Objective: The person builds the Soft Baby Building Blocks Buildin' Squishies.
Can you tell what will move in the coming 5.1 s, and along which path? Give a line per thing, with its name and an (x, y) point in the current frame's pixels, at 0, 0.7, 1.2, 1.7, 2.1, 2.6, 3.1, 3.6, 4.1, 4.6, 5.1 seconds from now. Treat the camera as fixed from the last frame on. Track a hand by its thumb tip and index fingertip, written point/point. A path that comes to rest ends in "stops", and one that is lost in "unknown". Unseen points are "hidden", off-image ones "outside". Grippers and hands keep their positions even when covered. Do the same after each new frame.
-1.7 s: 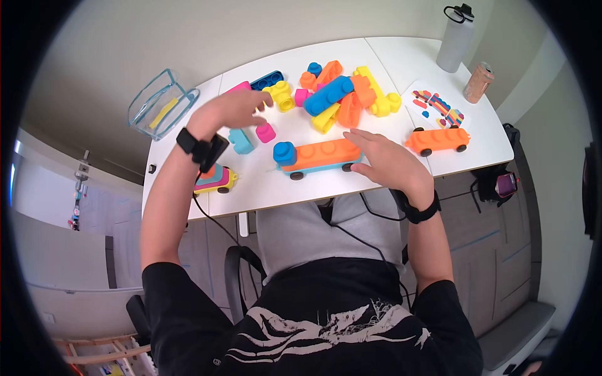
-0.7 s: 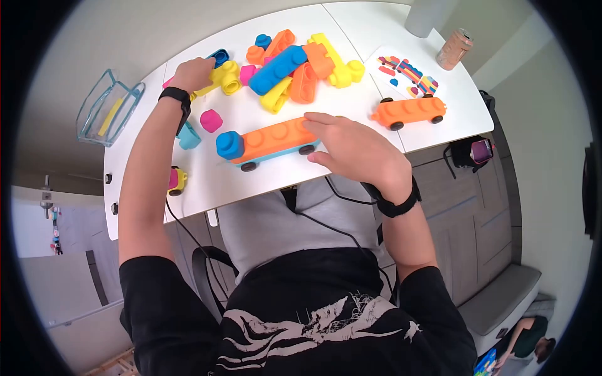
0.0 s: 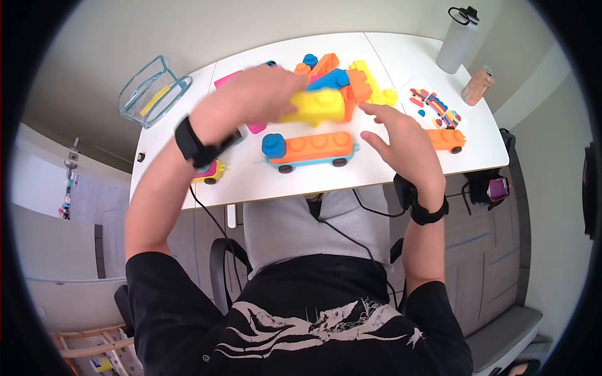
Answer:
yellow three-stud block: (311, 106) (321, 137) (316, 136) (321, 140) (323, 140) (322, 138) (319, 138) (321, 138) (316, 143) (316, 143) (311, 144)
pink two-stud block: hidden hidden hidden hidden hidden hidden hidden (307, 77) (322, 110) (331, 121) (334, 127)
left hand: (287, 105)/(295, 87) (292, 147)/(293, 119) (286, 152)/(288, 125) (291, 154)/(293, 129) (259, 90)/(256, 83) (240, 90)/(240, 90) (308, 78)/(315, 70) (297, 78)/(295, 72) (296, 88)/(305, 101) (292, 133)/(289, 118) (283, 148)/(288, 130)
right hand: (367, 129)/(366, 106) (352, 147)/(341, 125) (348, 133)/(340, 119) (353, 138)/(347, 120) (355, 148)/(352, 124) (360, 153)/(356, 129) (354, 150)/(351, 128) (355, 151)/(351, 126) (349, 125)/(353, 76) (345, 132)/(343, 99) (347, 135)/(332, 112)

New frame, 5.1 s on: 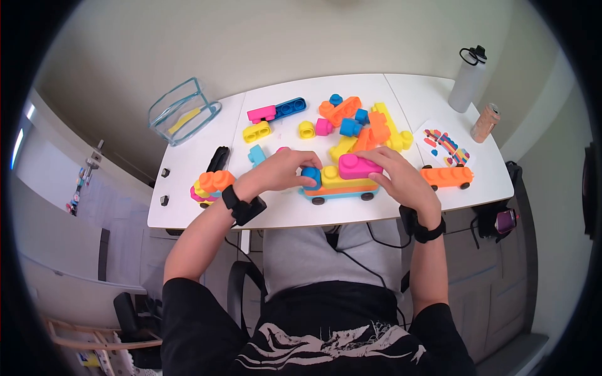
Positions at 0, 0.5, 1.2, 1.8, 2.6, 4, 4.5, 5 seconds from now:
light blue wheeled block wagon: (340, 191) (343, 190) (348, 190) (355, 188) (351, 192) stops
yellow three-stud block: (340, 180) (347, 178) (350, 178) (357, 176) (357, 183) (364, 187) stops
pink two-stud block: (360, 165) (364, 162) (370, 166) (377, 165) (372, 167) (381, 170) stops
pink two-stud block: (262, 114) (262, 114) (268, 112) (272, 111) (335, 167) stops
long blue four-stud block: (287, 108) (287, 108) (287, 108) (287, 108) (287, 108) (287, 108) (292, 109) (296, 83)
left hand: (312, 181)/(318, 165) (316, 179)/(321, 163) (290, 110)/(296, 102) (264, 113)/(264, 97) (330, 151)/(338, 144) (314, 121)/(317, 112) (275, 114)/(272, 102) (283, 96)/(277, 85)
right hand: (371, 173)/(359, 152) (374, 170)/(364, 148) (381, 175)/(371, 152) (388, 173)/(377, 151) (384, 174)/(373, 152) (391, 180)/(381, 156) stops

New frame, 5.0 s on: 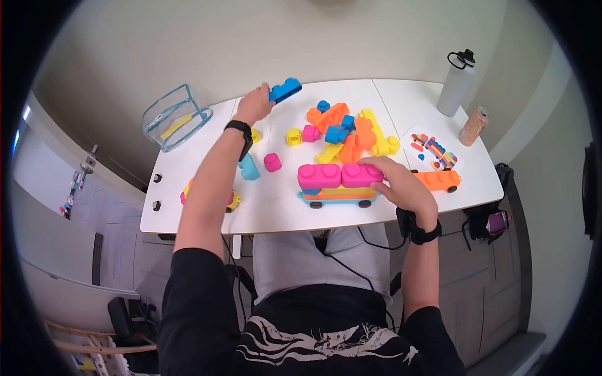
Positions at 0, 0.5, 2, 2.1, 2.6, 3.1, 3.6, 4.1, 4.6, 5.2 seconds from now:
light blue wheeled block wagon: (339, 198) (331, 198) (337, 199) (338, 199) (342, 200) (340, 200) (339, 201) (337, 202) (330, 201) (296, 202)
yellow three-stud block: (346, 191) (339, 189) (345, 191) (346, 191) (350, 193) (348, 195) (347, 194) (346, 194) (338, 194) (306, 193)
pink two-stud block: (361, 175) (353, 175) (353, 183) (355, 183) (360, 186) (361, 188) (360, 186) (358, 185) (351, 186) (317, 185)
pink two-stud block: (319, 176) (311, 179) hidden hidden (324, 187) (322, 186) (319, 187) (317, 188) (309, 187) (271, 189)
long blue four-stud block: (281, 92) (345, 181) (345, 175) (345, 176) (344, 169) (339, 163) (336, 170) (338, 172) (327, 171) (284, 174)
orange single-stud block: (314, 116) (314, 116) (314, 116) (314, 116) (314, 116) (312, 113) (300, 135) (301, 166) (292, 162) (253, 166)
multicolored block train engine: (230, 200) (230, 200) (230, 200) (230, 200) (230, 200) (230, 200) (230, 200) (230, 200) (220, 195) (219, 197)
left hand: (271, 103)/(266, 92) (320, 170)/(330, 134) (332, 185)/(342, 149) (336, 183)/(345, 149) (307, 111)/(307, 106) (306, 112)/(307, 105) (298, 135)/(293, 121) (302, 167)/(297, 150) (228, 183)/(224, 157) (223, 196)/(220, 178)
right hand: (371, 182)/(362, 160) (362, 182)/(369, 142) (361, 176)/(358, 147) (363, 176)/(360, 149) (368, 176)/(368, 153) (366, 168)/(364, 153) (364, 168)/(363, 153) (361, 170)/(359, 154) (353, 171)/(352, 154) (311, 171)/(310, 157)

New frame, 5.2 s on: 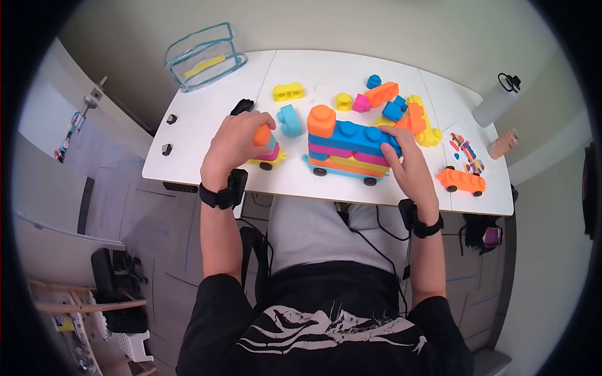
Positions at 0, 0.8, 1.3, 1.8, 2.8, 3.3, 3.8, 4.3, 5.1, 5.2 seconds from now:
light blue wheeled block wagon: (345, 170) (311, 167) (257, 158) stops
yellow three-stud block: (356, 164) (320, 160) (263, 152) (271, 152) stops
pink two-stud block: (370, 158) (334, 153) (261, 145) (271, 144) stops
pink two-stud block: (330, 150) (291, 148) (226, 139) (232, 138) stops
long blue four-stud block: (352, 138) (315, 133) (242, 126) stops
orange single-stud block: (322, 120) (273, 117) (206, 114) (212, 113) stops
multicolored block train engine: (263, 148) (246, 145) (213, 145) (196, 139) stops
orange wheeled wagon base: (462, 180) (462, 180) (463, 180) (430, 175) (354, 165) (354, 165) (339, 169) (359, 170) (367, 170) (367, 170)
blue three-stud block: (393, 111) (393, 111) (393, 111) (393, 111) (393, 111) (390, 95) (329, 153) (341, 159) (364, 157) (364, 157)
left hand: (266, 147)/(267, 126) (252, 142)/(255, 116) (210, 137)/(205, 107) (233, 108)/(224, 86) (325, 135)/(327, 111) (311, 132)/(306, 106) (300, 112)/(293, 98) (312, 121)/(305, 104) (319, 138)/(319, 111) (316, 139)/(316, 111)
right hand: (383, 142)/(382, 127) (368, 170)/(382, 125) (440, 172)/(446, 165) (434, 178)/(428, 166) (405, 145)/(409, 125) (392, 94)/(403, 81) (325, 157)/(314, 138) (335, 165)/(333, 147) (406, 120)/(402, 112) (421, 116)/(414, 105)

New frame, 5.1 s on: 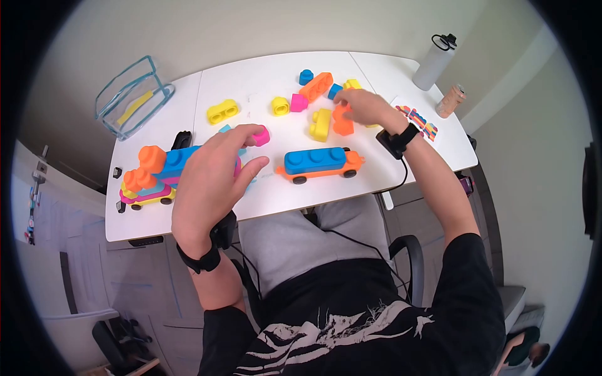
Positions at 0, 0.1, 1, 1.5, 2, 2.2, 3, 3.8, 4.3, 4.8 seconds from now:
yellow single-stud block: (381, 114) (381, 114) (368, 122) (355, 156) (351, 145) (349, 145) hidden (350, 150) (347, 157) (350, 156)
orange two-stud block: (342, 121) (342, 121) (342, 121) (342, 121) (342, 121) (343, 120) (338, 151) (307, 150) (308, 155) (306, 156)
left hand: (265, 157)/(258, 129) (263, 158)/(255, 129) (289, 168)/(281, 138) (300, 183)/(294, 165) (300, 194)/(297, 172) (300, 195)/(297, 171) (310, 157)/(328, 129) (300, 160)/(295, 139) (297, 168)/(293, 142) (295, 170)/(298, 142)
right hand: (348, 107)/(342, 101) (362, 99)/(353, 90) (378, 125)/(377, 105) (363, 162)/(355, 145) (355, 129)/(353, 119) (352, 118)/(352, 111) (352, 144)/(342, 134) (347, 158)/(342, 145) (346, 151)/(342, 137) (349, 118)/(349, 105)

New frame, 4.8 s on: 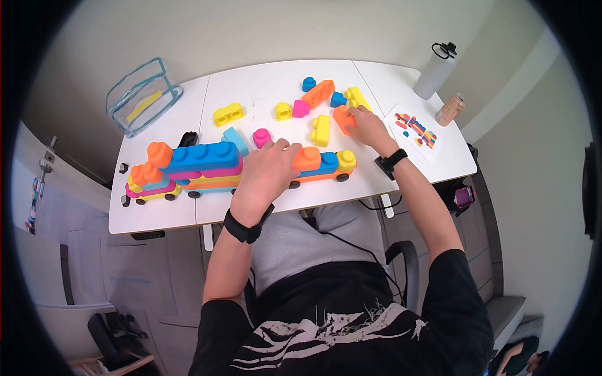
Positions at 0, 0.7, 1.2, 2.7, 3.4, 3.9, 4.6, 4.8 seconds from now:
orange wheeled wagon base: (318, 176) (318, 177) (322, 176) (375, 173) stops
blue three-stud block: (318, 165) (317, 167) (315, 170) (366, 168) stops
yellow single-stud block: (346, 160) (347, 164) (348, 169) (400, 167) (399, 168) (397, 168) (403, 168) (402, 169)
orange two-stud block: (305, 159) (302, 159) (303, 158) (361, 155) (358, 155) (365, 162) stops
orange two-stud block: (344, 119) (351, 144) (344, 153) (396, 155) (392, 155) (391, 155) (398, 155) (397, 155)
yellow two-stud block: (321, 130) (321, 130) (321, 130) (320, 131) (360, 132) (371, 149) (360, 146) (360, 146)
left hand: (293, 171)/(297, 144) (288, 166)/(293, 144) (292, 165)/(297, 143) (322, 122)/(302, 115) (360, 142)/(370, 114) (368, 154)/(386, 133) (283, 108)/(287, 100) (282, 109)/(278, 102)
right hand: (349, 125)/(349, 112) (368, 148)/(358, 135) (359, 153)/(346, 144) (410, 153)/(398, 134) (406, 158)/(398, 137) (402, 156)/(395, 142) (410, 158)/(403, 142) (410, 158)/(403, 142)

